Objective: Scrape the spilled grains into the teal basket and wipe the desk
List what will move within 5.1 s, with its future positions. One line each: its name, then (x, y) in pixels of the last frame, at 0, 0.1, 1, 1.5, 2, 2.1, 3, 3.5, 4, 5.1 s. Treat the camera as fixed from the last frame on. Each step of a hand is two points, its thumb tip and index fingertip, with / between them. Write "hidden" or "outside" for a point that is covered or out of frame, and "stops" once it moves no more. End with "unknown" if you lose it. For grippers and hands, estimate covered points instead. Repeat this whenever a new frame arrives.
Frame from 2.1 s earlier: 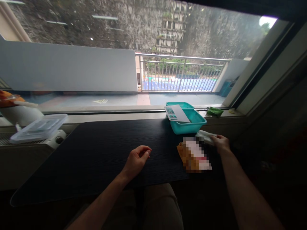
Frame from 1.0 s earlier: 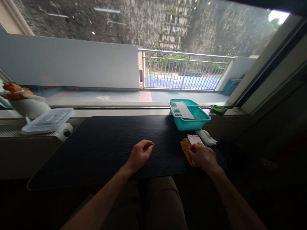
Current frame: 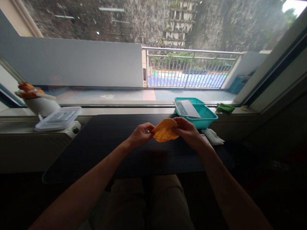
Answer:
yellow cleaning cloth: (165, 130) (161, 139) (162, 151) (161, 152) (167, 156) (167, 155) (179, 162) (178, 167) (179, 160) (162, 161)
left hand: (157, 137)/(158, 134) (153, 146)/(156, 144) (153, 149)/(154, 143) (153, 149)/(157, 148) (159, 160)/(166, 154) (163, 162)/(167, 159) (177, 182)/(177, 167) (178, 184)/(177, 166) (180, 183)/(179, 164) (162, 185)/(158, 162)
right hand: (172, 132)/(171, 125) (170, 147)/(166, 140) (163, 145)/(163, 141) (167, 150)/(164, 150) (174, 163)/(165, 159) (175, 163)/(167, 161) (186, 177)/(183, 165) (184, 177)/(182, 164) (184, 176)/(185, 161) (166, 177)/(164, 162)

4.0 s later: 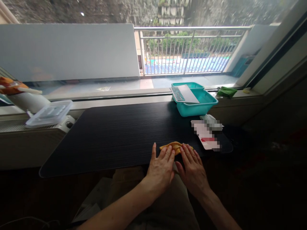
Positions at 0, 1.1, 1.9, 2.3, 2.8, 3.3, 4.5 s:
yellow cleaning cloth: (175, 148) (158, 150) (162, 153) (106, 161) (170, 134) (174, 128) (159, 121)
left hand: (177, 169)/(176, 151) (159, 172)/(155, 151) (156, 176)/(158, 154) (95, 184)/(105, 163) (165, 162)/(171, 139) (170, 141)/(173, 132) (127, 134)/(126, 128)
right hand: (181, 163)/(181, 149) (163, 165)/(160, 151) (170, 166)/(166, 155) (113, 174)/(112, 161) (177, 137)/(174, 134) (180, 139)/(178, 131) (158, 122)/(159, 117)

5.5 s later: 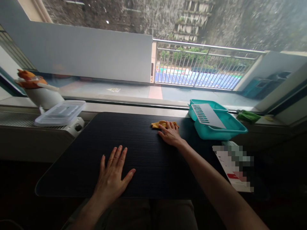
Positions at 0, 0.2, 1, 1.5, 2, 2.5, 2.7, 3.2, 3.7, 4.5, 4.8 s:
yellow cleaning cloth: (165, 125) (180, 120) (183, 128) (167, 142) (178, 160) (197, 173) (157, 175) (148, 183) (130, 185) (160, 147) (163, 140)
left hand: (132, 167)/(127, 148) (132, 167)/(125, 148) (132, 166)/(130, 154) (131, 165)/(129, 154) (131, 165)/(129, 153) (132, 165)/(130, 154) (132, 165)/(130, 154) (126, 163)/(126, 153) (104, 166)/(101, 155) (100, 169)/(95, 157) (100, 170)/(94, 157)
right hand: (164, 128)/(165, 123) (167, 121)/(169, 118) (171, 134)/(172, 129) (164, 150)/(167, 141) (175, 168)/(175, 157) (182, 185)/(182, 171) (159, 193)/(157, 176) (148, 209)/(146, 188) (127, 214)/(129, 188) (151, 157)/(154, 147) (152, 148)/(156, 140)

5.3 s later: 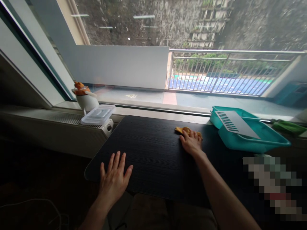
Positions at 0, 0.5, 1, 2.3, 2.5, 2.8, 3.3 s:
yellow cleaning cloth: (189, 132) (189, 127) (173, 122) (172, 127) (137, 137) (148, 126) (159, 135)
left hand: (128, 166)/(124, 154) (124, 161)/(116, 148) (127, 160)/(121, 147) (127, 160)/(122, 147) (125, 159)/(115, 146) (121, 156)/(113, 144) (149, 138)/(149, 131)
right hand: (176, 136)/(178, 132) (177, 128)/(180, 125) (164, 124)/(166, 122) (163, 131)/(167, 127) (136, 143)/(137, 135) (144, 132)/(146, 127) (170, 138)/(164, 130)

